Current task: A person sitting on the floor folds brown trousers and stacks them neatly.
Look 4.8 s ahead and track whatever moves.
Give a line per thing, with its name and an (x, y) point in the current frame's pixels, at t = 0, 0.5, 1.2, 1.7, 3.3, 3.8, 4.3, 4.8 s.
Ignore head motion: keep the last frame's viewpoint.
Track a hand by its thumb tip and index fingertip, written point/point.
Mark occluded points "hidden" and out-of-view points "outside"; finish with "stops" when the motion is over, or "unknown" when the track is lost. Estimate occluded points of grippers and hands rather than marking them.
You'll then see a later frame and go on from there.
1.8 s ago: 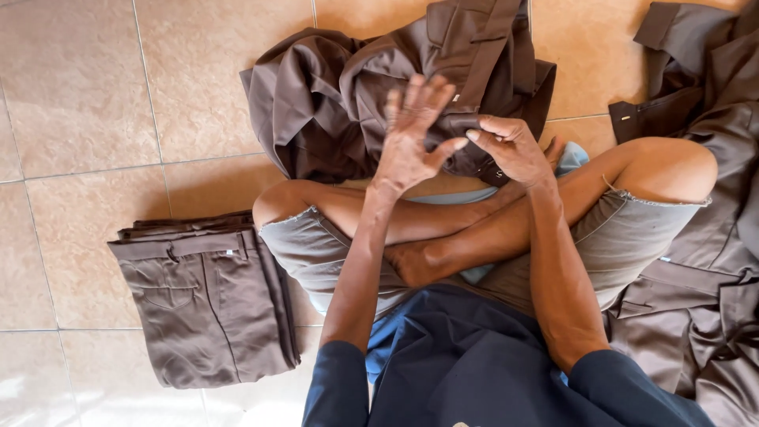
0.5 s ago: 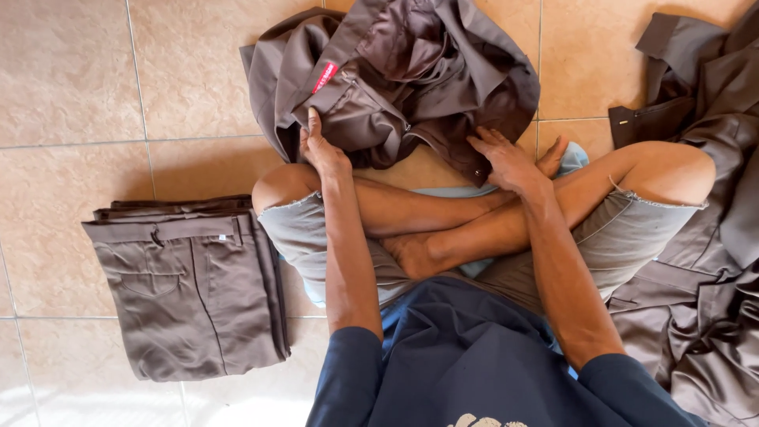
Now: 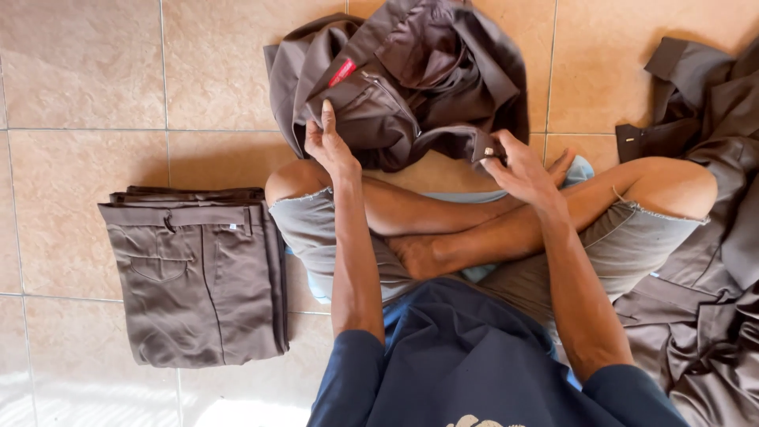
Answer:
brown trousers: (395, 89) (412, 94) (433, 102) (434, 107) (466, 51) (461, 48) (462, 54) (457, 60)
left hand: (329, 105)/(331, 106) (477, 133)/(477, 122) (539, 151)/(545, 131) (509, 154)/(525, 139) (339, 111)/(323, 116) (335, 105)/(329, 110) (301, 102)/(298, 105) (303, 108)/(299, 109)
right hand: (498, 164)/(491, 144) (477, 207)/(492, 165) (519, 209)/(521, 186) (530, 184)/(534, 169) (457, 146)/(463, 119) (465, 132)/(472, 94) (562, 121)/(574, 118) (540, 29)/(539, 20)

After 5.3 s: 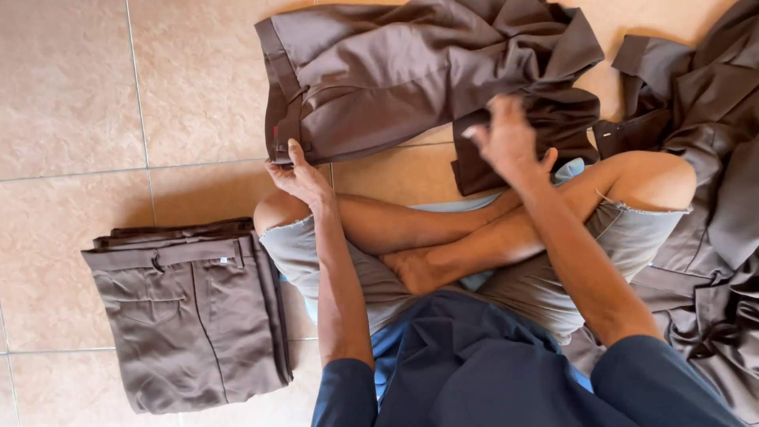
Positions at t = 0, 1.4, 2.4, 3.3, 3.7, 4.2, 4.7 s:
brown trousers: (433, 83) (447, 80) (444, 77) (461, 81) (464, 73) (423, 101) (402, 117)
left hand: (288, 141)/(283, 145) (287, 144)/(281, 147) (270, 135)/(273, 139) (277, 132)/(261, 139) (441, 112)/(438, 76) (329, 84)/(326, 74) (264, 105)/(265, 94)
right hand: (477, 126)/(494, 102) (568, 59)/(567, 48) (457, 123)/(457, 102) (497, 88)/(497, 87) (457, 89)/(458, 81) (483, 100)/(485, 101) (485, 130)/(489, 134)

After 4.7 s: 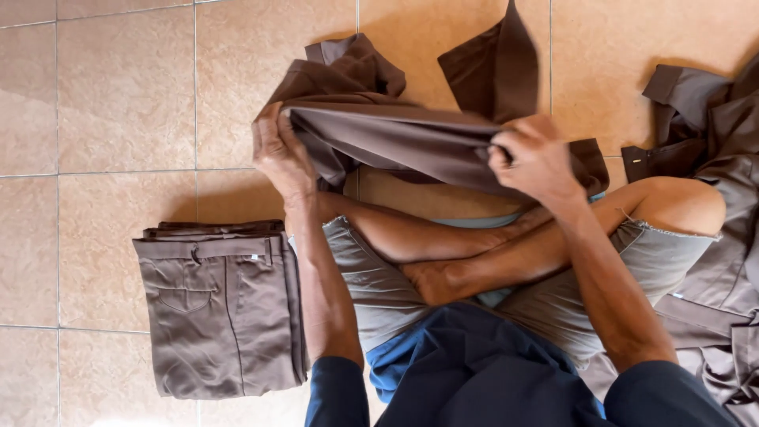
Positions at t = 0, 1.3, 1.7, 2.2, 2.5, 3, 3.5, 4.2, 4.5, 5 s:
brown trousers: (415, 128) (454, 85) (446, 121) (423, 119) (408, 109) (400, 106) (395, 116) (387, 119) (397, 117) (397, 119)
left hand: (288, 111)/(290, 102) (258, 142)/(266, 137) (384, 169)/(375, 148) (379, 173)/(364, 148) (384, 167)/(378, 136) (461, 176)/(428, 128) (410, 151)/(385, 122) (396, 165)/(396, 157) (303, 166)/(291, 152) (401, 184)/(393, 151)
right hand: (496, 144)/(500, 148) (550, 105)/(544, 80) (516, 188)/(501, 138) (509, 185)/(514, 132) (532, 130)/(554, 115) (492, 122)/(487, 111) (514, 139)/(527, 138) (516, 130)/(523, 129) (589, 111)/(593, 115) (567, 76)/(586, 73)

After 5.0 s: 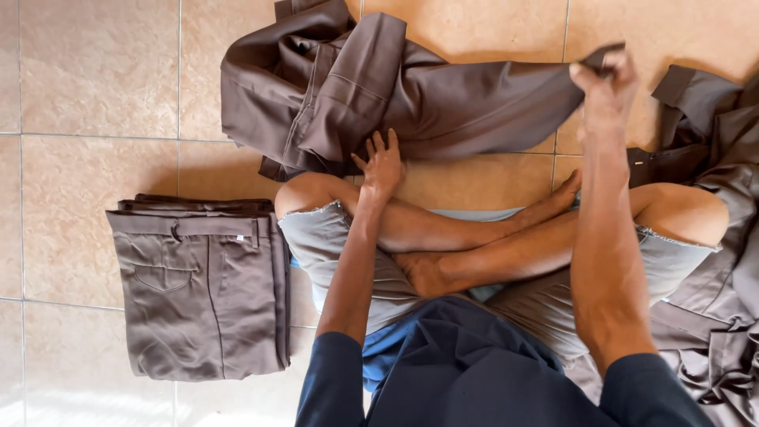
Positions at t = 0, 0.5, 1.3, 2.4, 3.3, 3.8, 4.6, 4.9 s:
brown trousers: (397, 97) (396, 94) (405, 92) (410, 88) (415, 87) (402, 91) (417, 93) (419, 103)
left hand: (395, 167)/(389, 131) (427, 167)/(401, 131) (404, 152)/(378, 117) (405, 151)/(377, 115) (411, 156)/(387, 119) (303, 129)/(287, 123) (414, 67)/(403, 56) (570, 144)/(576, 127)
right hand: (578, 66)/(598, 64) (583, 114)/(634, 85) (578, 96)/(604, 100) (531, 80)/(560, 63) (505, 120)/(517, 88) (494, 117)/(508, 86) (531, 86)/(524, 71) (590, 89)/(572, 92)

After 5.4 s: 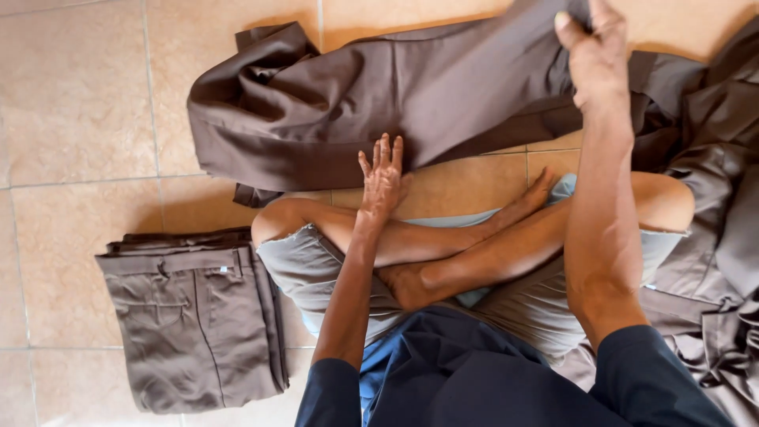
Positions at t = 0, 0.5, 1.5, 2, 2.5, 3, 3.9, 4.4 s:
brown trousers: (397, 104) (377, 109) (359, 112) (367, 115) (364, 119) (372, 111) (320, 135) (393, 120)
left hand: (406, 180)/(396, 138) (394, 184)/(396, 149) (349, 112)/(327, 91) (368, 113)/(366, 89) (362, 50)/(360, 44) (409, 168)/(395, 142) (456, 171)/(457, 163) (451, 201)/(446, 184)
right hand: (559, 24)/(577, 2) (568, 105)/(573, 95) (557, 97)/(562, 103) (546, 109)/(567, 114) (543, 113)/(551, 117) (568, 91)/(572, 97) (452, 98)/(460, 99) (557, 101)/(575, 89)

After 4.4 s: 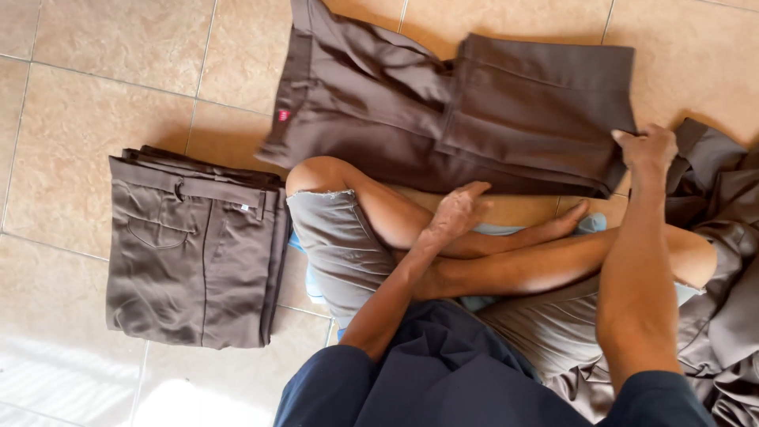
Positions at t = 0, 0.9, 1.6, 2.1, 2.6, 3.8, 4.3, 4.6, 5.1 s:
brown trousers: (445, 113) (477, 119) (483, 117) (484, 119) (470, 120) (477, 113) (475, 110) (469, 107) (467, 85)
left hand: (490, 206)/(489, 188) (450, 83)/(456, 79) (442, 95)/(443, 94) (418, 71)/(422, 55) (353, 85)/(328, 73) (400, 57)/(401, 60) (454, 69)/(445, 42) (453, 71)/(441, 40) (450, 91)/(417, 53)
right hand: (613, 140)/(634, 134) (550, 134)/(548, 109) (537, 125)/(541, 117) (548, 135)/(550, 125) (487, 165)/(508, 130) (535, 143)/(529, 127) (562, 122)/(557, 118) (498, 167)/(504, 131) (494, 153)/(515, 124)

